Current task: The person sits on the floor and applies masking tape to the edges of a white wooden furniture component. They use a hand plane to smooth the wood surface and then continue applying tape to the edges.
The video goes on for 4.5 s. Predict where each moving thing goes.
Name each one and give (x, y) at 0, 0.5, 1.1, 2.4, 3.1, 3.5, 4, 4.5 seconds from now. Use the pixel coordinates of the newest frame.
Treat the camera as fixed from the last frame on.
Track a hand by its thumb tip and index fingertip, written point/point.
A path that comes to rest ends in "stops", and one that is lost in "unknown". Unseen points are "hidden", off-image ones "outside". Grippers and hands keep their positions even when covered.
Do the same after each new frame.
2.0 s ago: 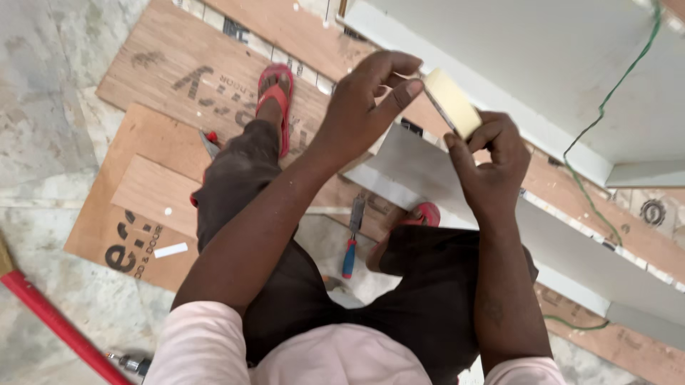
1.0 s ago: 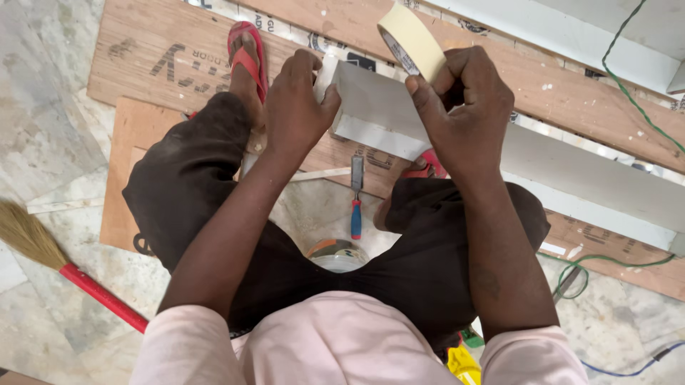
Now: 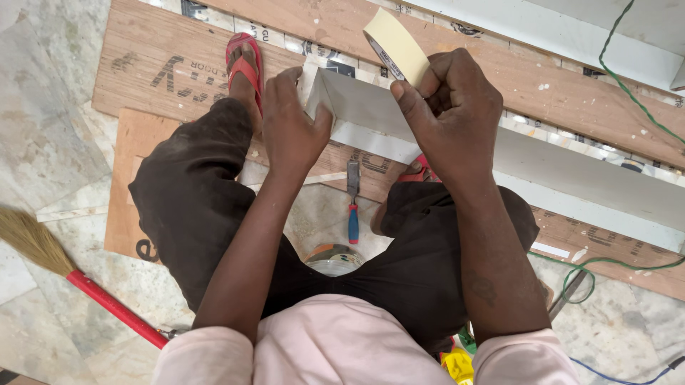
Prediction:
roll of cream masking tape: (397, 50) (393, 53) (398, 48) (395, 47) (396, 44) (400, 44) (387, 48) (370, 50)
left hand: (317, 105)/(298, 71) (321, 76)/(301, 72) (313, 93)/(294, 61) (326, 86)/(291, 44) (320, 75)/(296, 42) (317, 87)/(295, 45) (321, 68)/(285, 39) (317, 107)/(286, 54)
right hand: (396, 83)/(428, 91) (391, 86)/(424, 92) (395, 78)/(427, 88) (393, 78)/(424, 85) (395, 73)/(427, 80) (399, 71)/(428, 78) (384, 74)/(416, 81) (371, 76)/(404, 80)

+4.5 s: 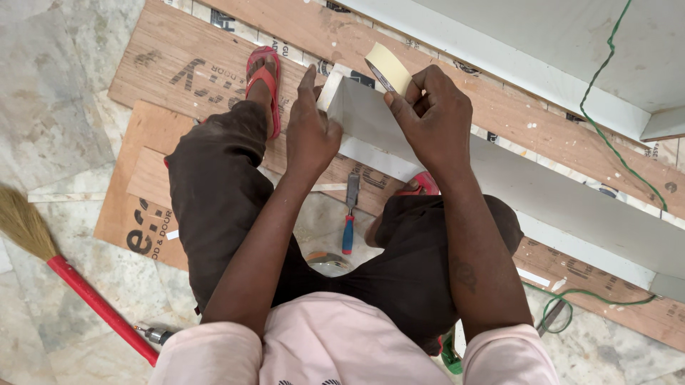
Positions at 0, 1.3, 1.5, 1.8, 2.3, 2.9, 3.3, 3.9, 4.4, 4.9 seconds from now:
roll of cream masking tape: (389, 73) (382, 79) (377, 82) (376, 70) (376, 58) (382, 49) (380, 52) (381, 52) (377, 53) (362, 66)
left hand: (331, 119)/(310, 68) (308, 78)/(303, 80) (310, 52)/(304, 51) (309, 37)/(316, 25) outside (300, 10)/outside (283, 2)/outside (292, 4)/(300, 10) (336, 48)/(333, 33) (337, 46)/(327, 42)
right hand: (386, 95)/(415, 101) (382, 102)/(409, 106) (384, 105)/(407, 106) (383, 114)/(409, 117) (380, 107)/(407, 108) (384, 94)/(405, 102) (383, 95)/(401, 99) (384, 96)/(398, 100) (380, 97)/(393, 100) (372, 102)/(386, 99)

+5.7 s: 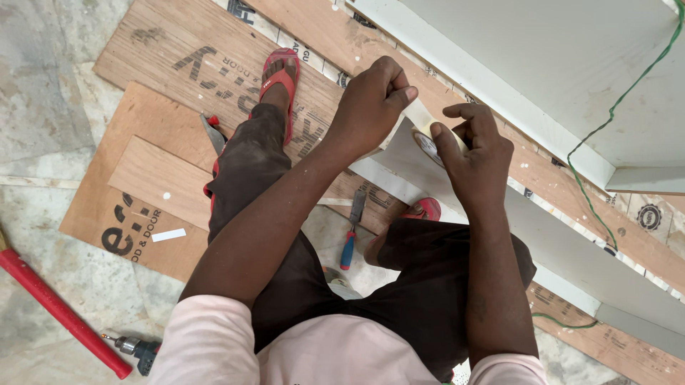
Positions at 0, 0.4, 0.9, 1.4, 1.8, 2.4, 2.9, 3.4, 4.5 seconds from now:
roll of cream masking tape: (437, 144) (419, 142) (415, 139) (416, 141) (415, 142) (414, 143) (413, 143) (414, 137) (408, 136)
left hand: (413, 90)/(397, 94) (389, 91)/(376, 95) (381, 95)/(371, 101) (382, 95)/(371, 101) (381, 94)/(370, 100) (379, 95)/(368, 102) (378, 96)/(368, 102) (377, 100)/(366, 103) (380, 109)/(375, 111)
right hand: (436, 126)/(450, 115) (406, 140)/(411, 128) (406, 137)/(410, 122) (408, 137)/(411, 121) (406, 138)/(409, 122) (406, 139)/(408, 122) (405, 140)/(408, 122) (403, 139)/(403, 121) (399, 143)/(399, 117)

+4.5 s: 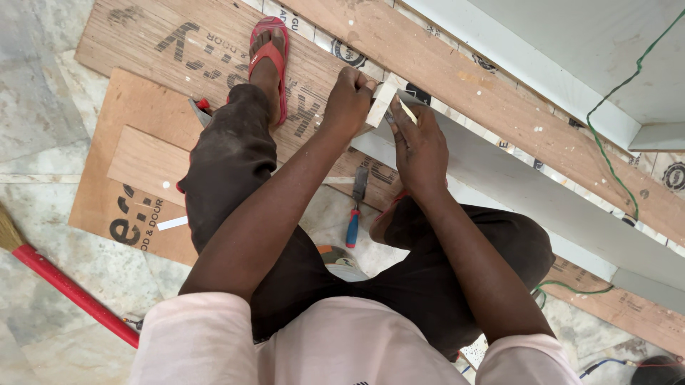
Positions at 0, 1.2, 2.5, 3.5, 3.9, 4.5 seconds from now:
roll of cream masking tape: (402, 119) (401, 117) (398, 131) (387, 142) (379, 146) (373, 154)
left hand: (373, 85)/(367, 88) (375, 87)/(373, 90) (389, 97)/(368, 80) (391, 104)/(368, 77) (385, 102)/(366, 80) (380, 101)/(371, 84)
right hand: (393, 127)/(391, 98) (391, 127)/(390, 98) (401, 113)/(399, 94) (395, 110)/(386, 110) (389, 105)/(381, 103) (384, 116)/(376, 115)

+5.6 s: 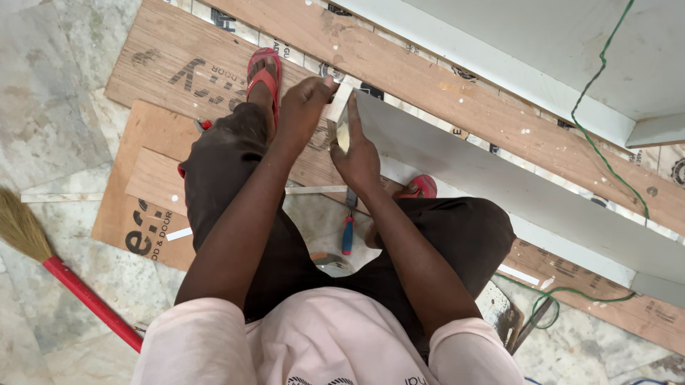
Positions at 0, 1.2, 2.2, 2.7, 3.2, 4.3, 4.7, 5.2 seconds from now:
roll of cream masking tape: (341, 136) (339, 136) (342, 140) (358, 139) (353, 145) (367, 146) (369, 134) (384, 145)
left hand: (331, 78)/(336, 88) (337, 89)/(330, 95) (342, 87)/(335, 95) (335, 82)/(332, 95) (337, 86)/(333, 97) (368, 142)/(361, 135) (353, 116)/(343, 114) (332, 95)/(326, 98)
right hand: (333, 148)/(360, 94) (334, 147)/(356, 93) (334, 153)/(357, 102) (337, 152)/(356, 101) (342, 159)/(353, 112) (362, 158)/(385, 99) (368, 146)/(377, 104) (376, 129)/(382, 117)

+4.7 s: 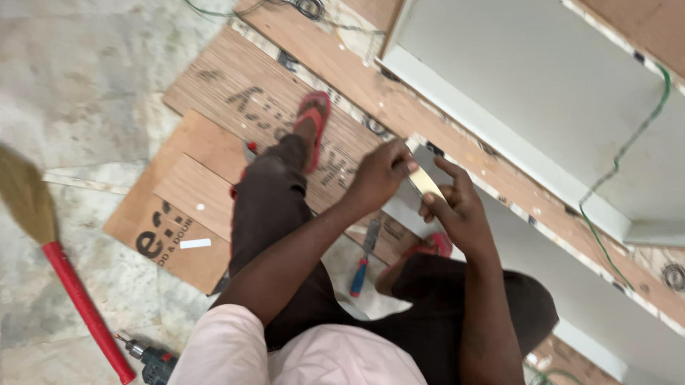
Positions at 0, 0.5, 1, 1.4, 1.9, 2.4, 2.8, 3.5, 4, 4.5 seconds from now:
roll of cream masking tape: (425, 186) (436, 198) (433, 200) (431, 203) (429, 203) (429, 203) (427, 204) (409, 196) (404, 194) (402, 193)
left hand: (413, 167)/(403, 164) (394, 145)/(387, 146) (398, 155)/(389, 153) (394, 153)/(387, 150) (394, 153)/(386, 152) (392, 154)/(384, 153) (390, 155)/(383, 153) (389, 159)/(385, 159) (391, 163)/(389, 165) (389, 163)/(385, 159)
right hand: (426, 196)/(438, 162) (433, 183)/(438, 174) (437, 193)/(426, 180) (422, 178)/(423, 184) (420, 176)/(422, 183) (420, 178)/(421, 183) (419, 178)/(420, 184) (406, 173)/(408, 178) (402, 171)/(405, 174) (401, 170)/(404, 172)

